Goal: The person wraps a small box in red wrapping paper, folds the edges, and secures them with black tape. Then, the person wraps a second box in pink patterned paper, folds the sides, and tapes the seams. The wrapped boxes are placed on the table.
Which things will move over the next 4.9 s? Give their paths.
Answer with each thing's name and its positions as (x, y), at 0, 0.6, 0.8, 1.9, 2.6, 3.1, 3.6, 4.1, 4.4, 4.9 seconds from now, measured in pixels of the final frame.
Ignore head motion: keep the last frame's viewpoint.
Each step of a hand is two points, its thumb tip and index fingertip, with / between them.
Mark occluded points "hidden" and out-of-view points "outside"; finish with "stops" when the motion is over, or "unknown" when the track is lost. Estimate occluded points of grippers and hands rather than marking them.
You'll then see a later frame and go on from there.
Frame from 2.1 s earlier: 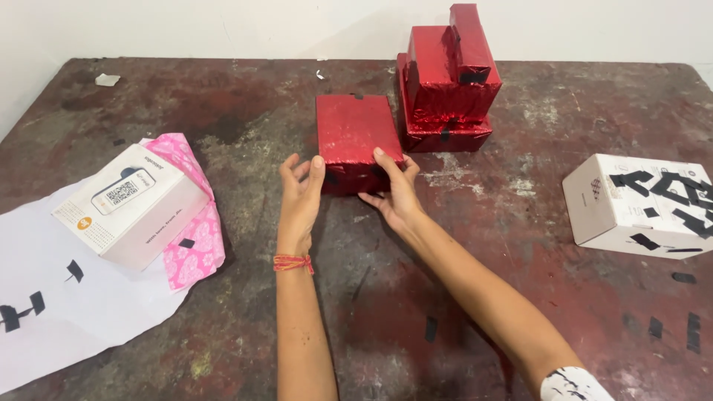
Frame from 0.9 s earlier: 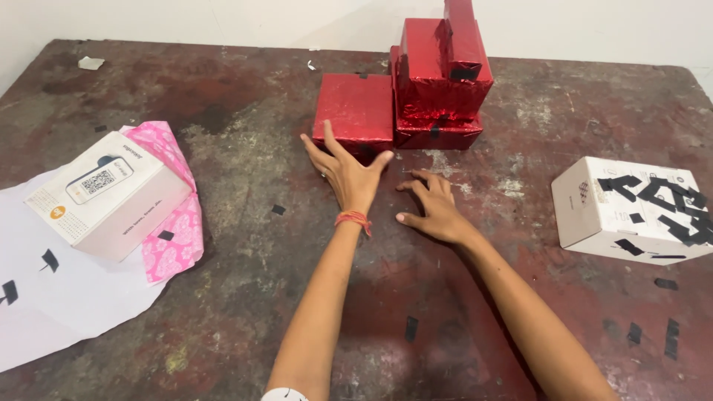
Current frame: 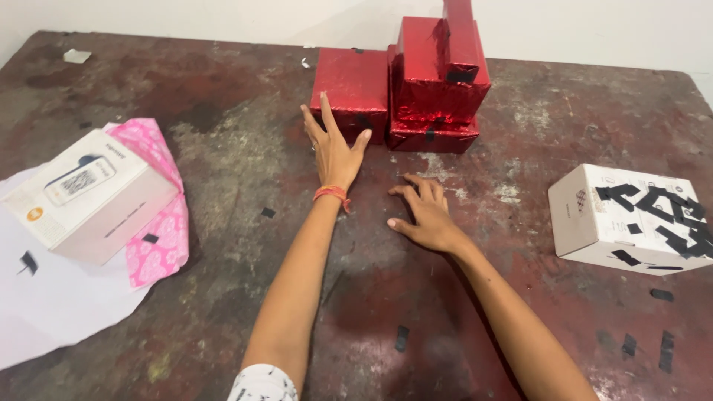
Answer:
white JioVoiceBox box with QR code: (91, 196) (91, 196) (91, 196) (91, 196) (319, 201) (418, 173) (523, 150) (527, 146) (546, 144) (552, 139)
pink patterned wrapping paper with white back: (69, 262) (69, 262) (41, 267) (235, 268) (235, 268) (235, 268) (245, 264) (253, 268) (298, 246) (304, 240)
left hand: (369, 135)/(318, 95) (181, 223)/(167, 210) (186, 227)/(185, 224) (171, 245)/(137, 235) (252, 200)/(246, 181) (297, 163)/(266, 138) (296, 201)/(276, 199) (350, 183)/(348, 183) (425, 169)/(433, 171) (414, 223)/(411, 193)
right hand: (391, 226)/(393, 193) (392, 220)/(394, 190) (391, 220)/(394, 189) (312, 206)/(316, 173) (388, 179)/(384, 188) (485, 172)/(448, 165) (562, 181)/(517, 160) (573, 180)/(536, 156) (584, 183)/(549, 157) (588, 184)/(549, 157)

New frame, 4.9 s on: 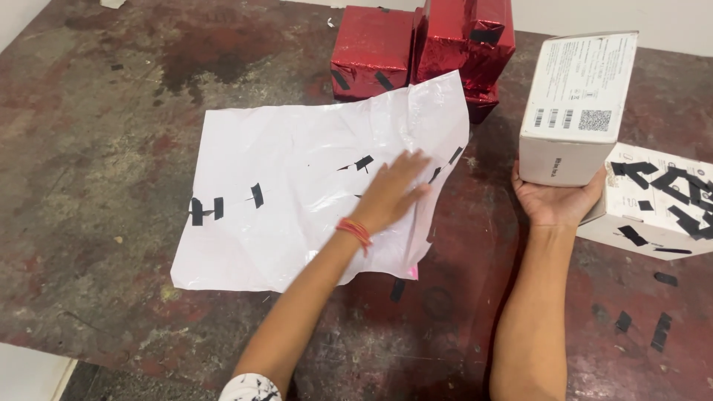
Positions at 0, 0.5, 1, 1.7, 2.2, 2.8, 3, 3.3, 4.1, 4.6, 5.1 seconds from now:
white JioVoiceBox box with QR code: (575, 109) (577, 98) (424, 125) (480, 111) (481, 107) (583, 109) (592, 107) (563, 95) (477, 110) (449, 126) (462, 124)
pink patterned wrapping paper with white back: (317, 189) (338, 193) (338, 195) (344, 196) (342, 196) (342, 198) (344, 203) (353, 203) (346, 200) (350, 202) (354, 205)
left hand: (426, 186)/(426, 157) (424, 179)/(411, 145) (380, 176)/(358, 141) (375, 155)/(350, 125) (420, 171)/(403, 138) (466, 176)/(457, 137) (477, 188)/(467, 151) (474, 177)/(466, 144) (388, 157)/(368, 127) (364, 148)/(346, 118) (301, 128)/(285, 107)
right hand: (607, 162)/(570, 133) (612, 151)/(567, 119) (484, 147)/(451, 133) (505, 149)/(469, 127) (521, 145)/(487, 126) (587, 157)/(546, 122) (595, 157)/(552, 120) (580, 151)/(532, 118) (521, 148)/(484, 127) (510, 148)/(475, 129) (516, 149)/(479, 130)

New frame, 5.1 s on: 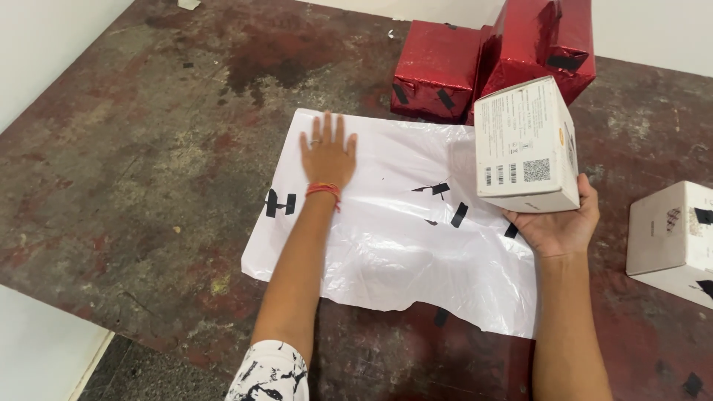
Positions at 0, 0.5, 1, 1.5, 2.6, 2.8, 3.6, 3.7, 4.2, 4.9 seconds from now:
white JioVoiceBox box with QR code: (526, 147) (526, 147) (528, 144) (525, 143) (518, 145) (517, 146) (422, 162) (419, 161) (415, 174) (418, 179)
left hand: (354, 137)/(339, 115) (413, 182)/(395, 151) (330, 176)/(311, 149) (315, 166)/(312, 141) (274, 192)/(263, 194) (273, 191)/(262, 193) (362, 152)/(375, 142) (355, 154)/(370, 145) (353, 160)/(366, 143) (328, 148)/(354, 149)
right hand: (584, 178)/(542, 154) (585, 178)/(544, 152) (588, 177)/(543, 151) (586, 176)/(541, 150) (580, 175)/(537, 148) (579, 174)/(537, 149) (491, 169)/(483, 151) (480, 170)/(470, 157) (471, 174)/(465, 160) (405, 268)/(408, 256)

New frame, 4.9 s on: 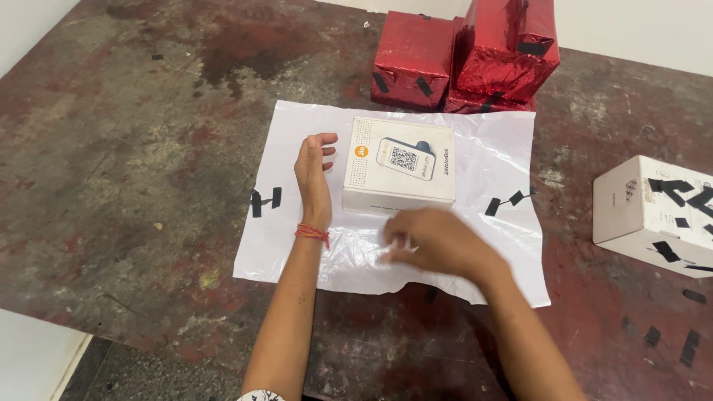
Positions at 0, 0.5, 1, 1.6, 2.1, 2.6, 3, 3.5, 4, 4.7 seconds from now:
white JioVoiceBox box with QR code: (401, 165) (401, 165) (401, 165) (401, 165) (405, 167) (406, 165) (411, 184) (407, 179) stops
left hand: (310, 139)/(336, 140) (314, 137)/(336, 143) (318, 137)/(339, 145) (336, 143)/(348, 152) (355, 169)/(348, 178) (357, 166)/(351, 139) (365, 152)/(362, 133) (341, 150)/(364, 142) (372, 163)/(368, 136) (372, 168)/(367, 138)
right hand: (393, 255)/(395, 243) (385, 282)/(385, 272) (386, 288)/(380, 272) (395, 229)/(404, 194) (485, 155)/(462, 137) (483, 162)/(458, 152) (474, 162)/(455, 138) (467, 163)/(453, 145) (480, 155)/(476, 139) (524, 201)/(539, 200)

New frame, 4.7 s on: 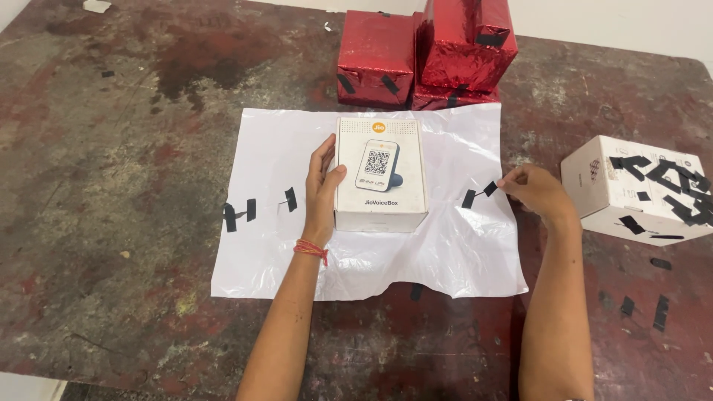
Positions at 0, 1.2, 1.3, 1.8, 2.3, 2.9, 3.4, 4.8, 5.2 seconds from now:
pink patterned wrapping paper with white back: (370, 205) (373, 204) (375, 204) (345, 210) (322, 209) (332, 207) (345, 202) stops
left hand: (342, 168)/(335, 138) (342, 168)/(335, 138) (343, 168)/(336, 138) (344, 167)/(337, 140) (360, 174)/(365, 146) (365, 182)/(377, 172) (426, 91)/(385, 64) (373, 163)/(376, 142) (362, 148)/(359, 144)
right hand: (495, 188)/(508, 185) (500, 172)/(503, 172) (502, 163)/(502, 160) (398, 154)/(400, 149) (387, 162)/(377, 141) (409, 178)/(417, 130) (382, 191)/(395, 140) (372, 200)/(390, 142) (373, 202)/(385, 150)

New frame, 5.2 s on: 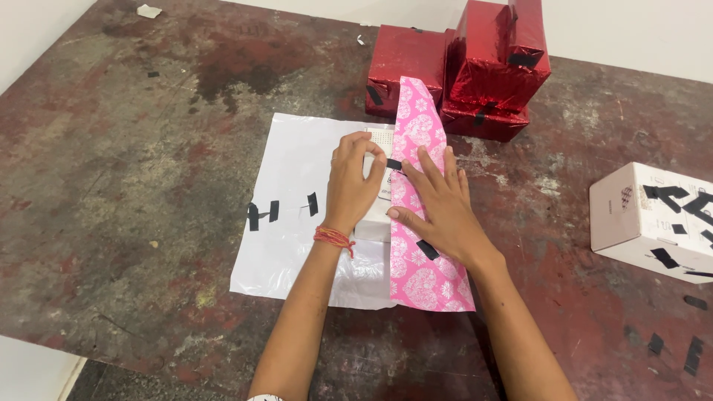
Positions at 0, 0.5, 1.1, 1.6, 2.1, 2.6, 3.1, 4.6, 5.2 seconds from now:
left hand: (383, 160)/(380, 155) (392, 160)/(381, 162) (398, 167)/(383, 148) (394, 165)/(383, 148) (411, 205)/(386, 144) (405, 193)/(386, 141) (384, 153)/(376, 136) (391, 160)/(372, 148) (287, 181)/(247, 172)
right hand: (390, 213)/(405, 162) (389, 215)/(406, 163) (394, 214)/(414, 155) (418, 224)/(435, 162) (394, 239)/(437, 160) (444, 208)/(445, 165) (405, 204)/(404, 172) (393, 211)/(417, 164) (413, 194)/(432, 151)

